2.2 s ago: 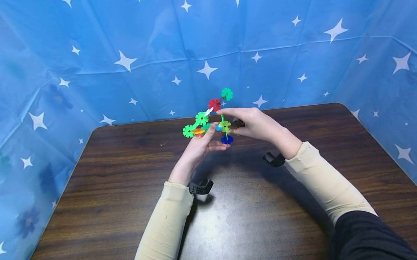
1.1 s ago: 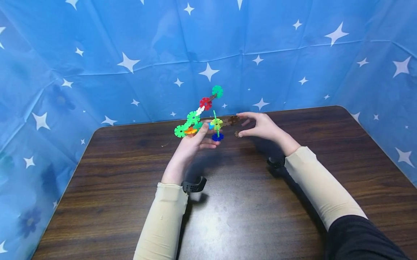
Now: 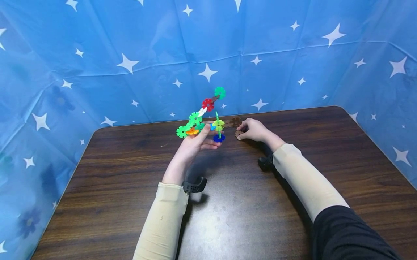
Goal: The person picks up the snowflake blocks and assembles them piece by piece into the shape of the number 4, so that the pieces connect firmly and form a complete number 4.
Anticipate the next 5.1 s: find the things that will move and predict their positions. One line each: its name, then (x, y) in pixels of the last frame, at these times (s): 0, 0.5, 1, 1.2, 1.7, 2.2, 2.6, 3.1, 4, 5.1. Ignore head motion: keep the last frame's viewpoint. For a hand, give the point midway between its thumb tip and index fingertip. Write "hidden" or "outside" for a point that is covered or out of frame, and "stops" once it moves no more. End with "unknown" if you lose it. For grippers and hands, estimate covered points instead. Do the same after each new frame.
brown snowflake block: (238, 134) (240, 120) (235, 103) (226, 105) (218, 106) stops
right hand: (231, 134) (234, 117) (228, 101) (221, 103) (212, 106) (210, 113) (209, 115) (209, 115) (216, 127) (213, 131)

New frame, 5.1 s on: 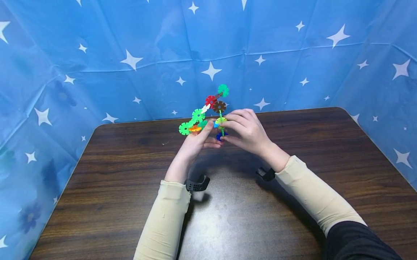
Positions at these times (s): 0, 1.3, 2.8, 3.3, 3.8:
multicolored snowflake block assembly: (207, 118) (208, 116) (212, 120) (210, 124) (210, 135)
brown snowflake block: (220, 107) (221, 107) (224, 109) (222, 114) (220, 128)
left hand: (212, 124) (212, 122) (185, 131) (186, 133) (188, 141)
right hand: (216, 130) (218, 130) (221, 134) (217, 137) (216, 143)

